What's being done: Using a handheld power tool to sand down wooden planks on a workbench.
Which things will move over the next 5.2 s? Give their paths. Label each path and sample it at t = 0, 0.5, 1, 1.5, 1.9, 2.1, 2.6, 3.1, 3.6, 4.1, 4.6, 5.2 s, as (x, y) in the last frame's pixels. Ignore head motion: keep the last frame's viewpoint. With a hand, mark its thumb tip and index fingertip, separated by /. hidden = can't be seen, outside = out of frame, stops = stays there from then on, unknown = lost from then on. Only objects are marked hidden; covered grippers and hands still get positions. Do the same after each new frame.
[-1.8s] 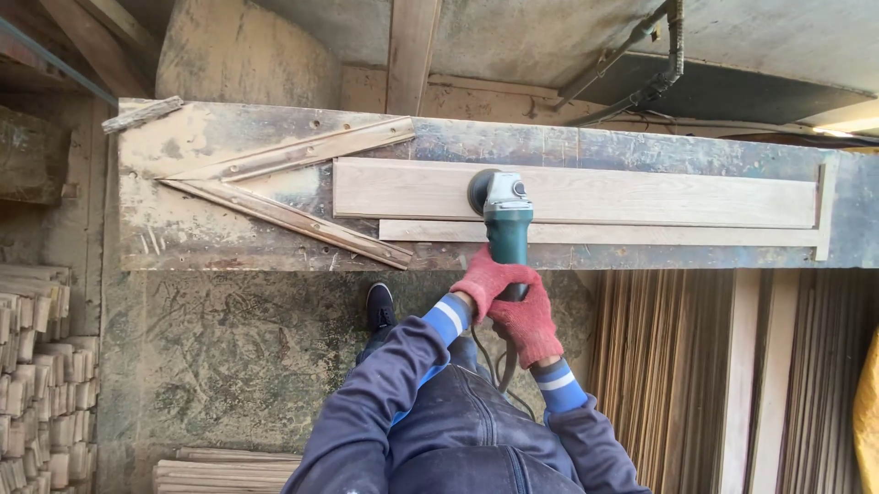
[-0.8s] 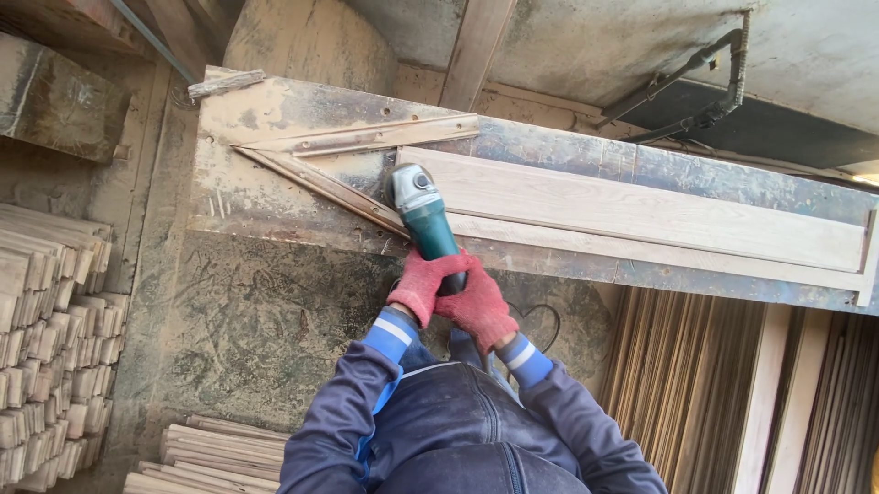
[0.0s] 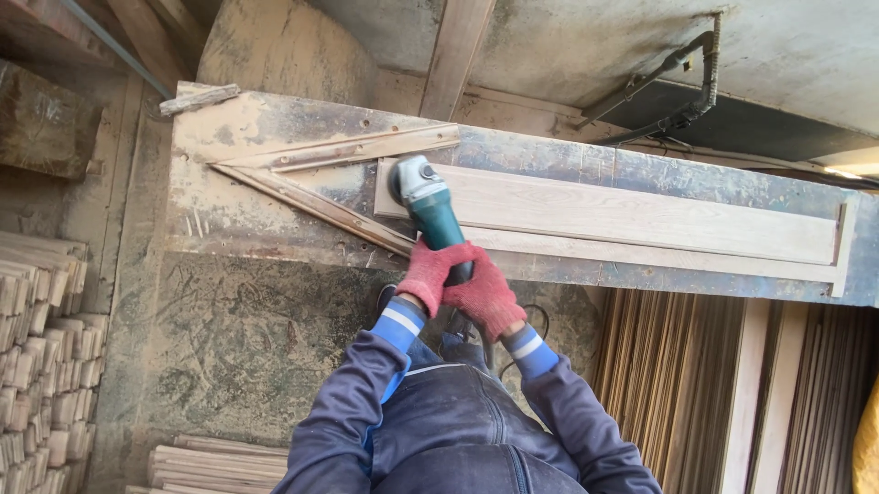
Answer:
teal angle grinder with sanding disc: (433, 215) (434, 223) (441, 214) (474, 222) (435, 217) (461, 224) (623, 264) (582, 246) (449, 216) (452, 229) (630, 274) (591, 262)
left hand: (478, 246)/(453, 233) (487, 260)/(457, 241) (486, 246)/(461, 231) (512, 263)/(486, 245) (485, 255)/(458, 236) (507, 260)/(478, 242) (640, 316)/(616, 286) (609, 295)/(583, 268) (492, 256)/(466, 235) (497, 271)/(468, 249) (645, 323)/(618, 292) (619, 312)/(590, 284)
right hand: (433, 292)/(458, 254) (431, 299)/(460, 261) (435, 293)/(459, 254) (448, 294)/(480, 259) (434, 289)/(459, 255) (459, 296)/(483, 265) (587, 318)/(609, 308) (550, 309)/(575, 290) (435, 289)/(466, 255) (451, 305)/(471, 267) (592, 332)/(617, 314) (557, 327)/(583, 302)

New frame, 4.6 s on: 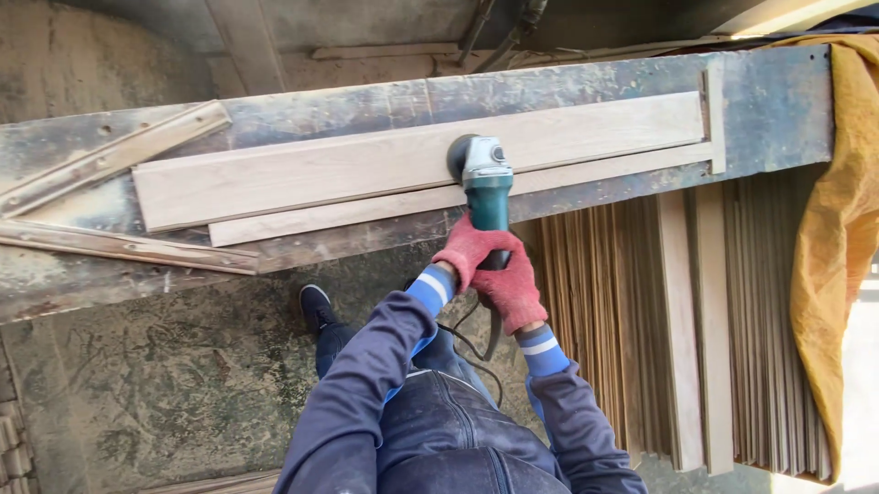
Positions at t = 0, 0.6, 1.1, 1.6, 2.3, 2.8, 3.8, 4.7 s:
teal angle grinder with sanding disc: (488, 196) (440, 198) (253, 221) (242, 216) (555, 185) (430, 198) (409, 194) (208, 208)
left hand: (514, 243)/(489, 219) (477, 241)/(453, 220) (313, 248)/(293, 232) (301, 240)/(286, 231) (587, 229)/(560, 207) (487, 229)/(455, 213) (455, 228)/(429, 213) (271, 214)/(257, 219)
right hand: (461, 270)/(492, 242) (424, 276)/(453, 241) (261, 304)/(292, 258) (257, 307)/(292, 245) (532, 252)/(557, 233) (433, 273)/(457, 226) (405, 281)/(435, 241) (232, 280)/(259, 224)

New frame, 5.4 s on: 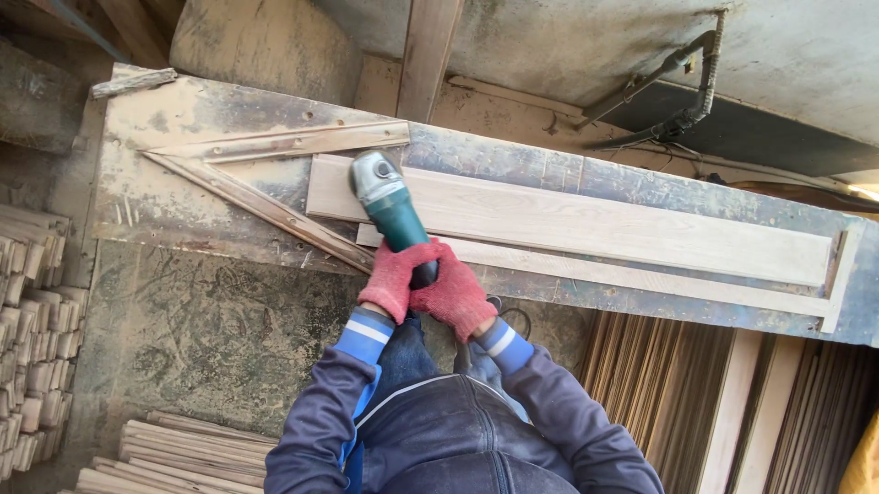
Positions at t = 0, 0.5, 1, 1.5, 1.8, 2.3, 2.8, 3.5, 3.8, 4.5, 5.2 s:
teal angle grinder with sanding disc: (391, 211) (572, 248) (669, 285) (554, 246) (431, 211) (410, 226) (633, 291) (515, 246) (402, 217) (581, 251) (660, 283)
left hand: (438, 247)/(412, 230) (602, 299)/(573, 268) (683, 337)/(657, 304) (579, 295)/(554, 267) (465, 258)/(445, 233) (447, 269)/(427, 247) (647, 345)/(628, 310) (545, 293)/(521, 265) (442, 252)/(420, 234) (613, 296)/(586, 270) (697, 327)/(659, 302)
right hand: (400, 296)/(425, 248) (541, 317)/(574, 287) (626, 337)/(649, 329) (515, 313)/(549, 285) (401, 294)/(441, 258) (392, 311)/(433, 265) (593, 346)/(619, 329) (487, 317)/(518, 286) (391, 297)/(424, 262) (563, 323)/(583, 286) (651, 352)/(658, 315)

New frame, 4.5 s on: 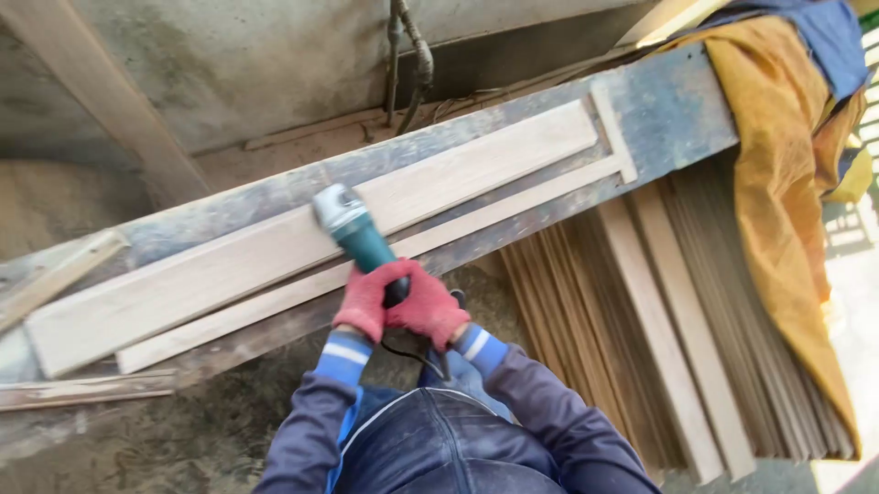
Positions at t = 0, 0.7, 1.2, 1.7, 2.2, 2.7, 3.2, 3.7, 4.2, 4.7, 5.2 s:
teal angle grinder with sanding disc: (360, 240) (456, 220) (543, 188) (531, 201) (463, 221) (549, 200) (424, 221) (586, 206) (555, 222) (444, 238) (386, 252)
wide pale wooden plank: (365, 211) (365, 211) (365, 211) (365, 211) (365, 211) (365, 211) (365, 211) (345, 227) (364, 233) stops
left hand: (413, 260)/(390, 250) (508, 237)/(477, 233) (587, 215)/(557, 205) (579, 229)/(545, 217) (518, 239)/(485, 234) (595, 227)/(559, 218) (486, 249)/(443, 237) (440, 179)/(419, 172) (504, 242)/(481, 225) (487, 270)/(464, 258) (430, 279)/(413, 267)
right hand: (369, 315)/(391, 265) (477, 285)/(482, 245) (545, 251)/(555, 222) (536, 268)/(545, 239) (486, 292)/(487, 255) (548, 271)/(560, 241) (430, 299)/(432, 255) (553, 279)/(574, 248) (530, 294)/(554, 268) (431, 307)/(456, 284) (386, 326)/(409, 287)

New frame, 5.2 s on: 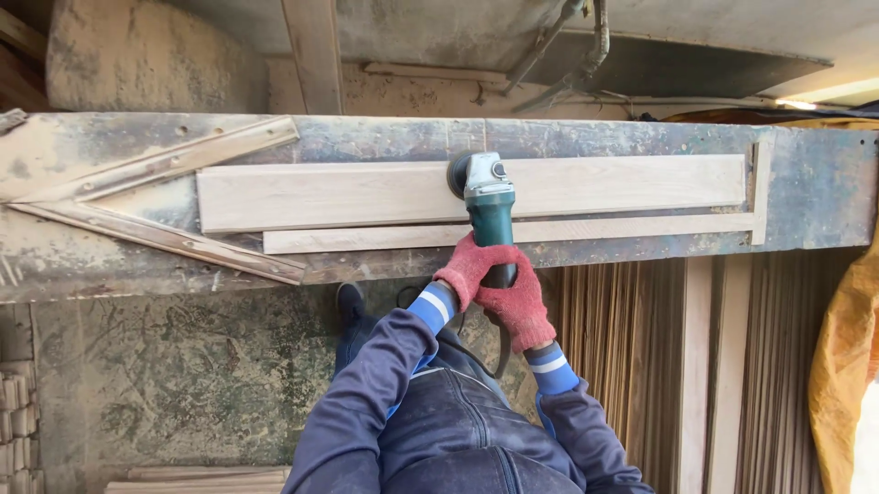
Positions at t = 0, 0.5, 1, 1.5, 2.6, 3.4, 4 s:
teal angle grinder with sanding disc: (490, 214) (403, 214) (272, 228) (424, 221) (415, 217) (368, 227) (556, 245)
left hand: (527, 254)/(507, 238) (436, 252)/(423, 235) (318, 252)/(311, 241) (460, 258)/(448, 240) (448, 258)/(435, 239) (406, 261)/(397, 243) (580, 291)/(563, 265)
right hand: (468, 283)/(497, 254) (383, 287)/(421, 249) (274, 304)/(312, 253) (406, 288)/(440, 256) (393, 290)/(431, 253) (360, 299)/(393, 257) (524, 306)/(551, 285)

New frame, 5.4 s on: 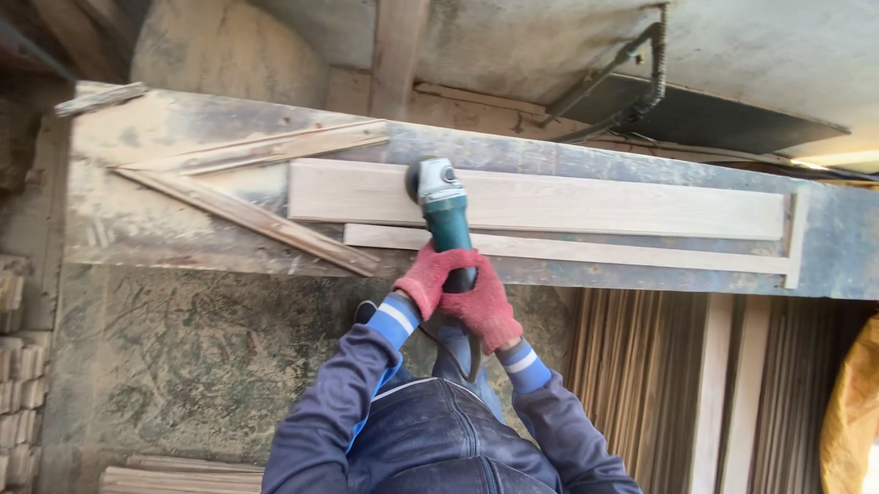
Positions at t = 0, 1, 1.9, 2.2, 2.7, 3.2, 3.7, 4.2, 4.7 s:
teal angle grinder with sanding disc: (445, 220) (445, 215) (503, 238) (434, 231) (597, 253) (613, 252) (445, 218) (386, 224) (606, 262)
left hand: (484, 256)/(468, 237) (490, 247)/(469, 232) (541, 279)/(523, 256) (484, 261)/(461, 245) (629, 298)/(608, 273) (647, 297)/(621, 275) (485, 252)/(467, 235) (428, 248)/(410, 239) (639, 308)/(614, 283)
right hand: (430, 289)/(461, 253) (436, 290)/(464, 249) (477, 309)/(506, 279) (438, 307)/(457, 258) (566, 310)/(589, 287) (578, 309)/(603, 288) (436, 292)/(461, 252) (394, 298)/(415, 253) (574, 319)/(599, 297)

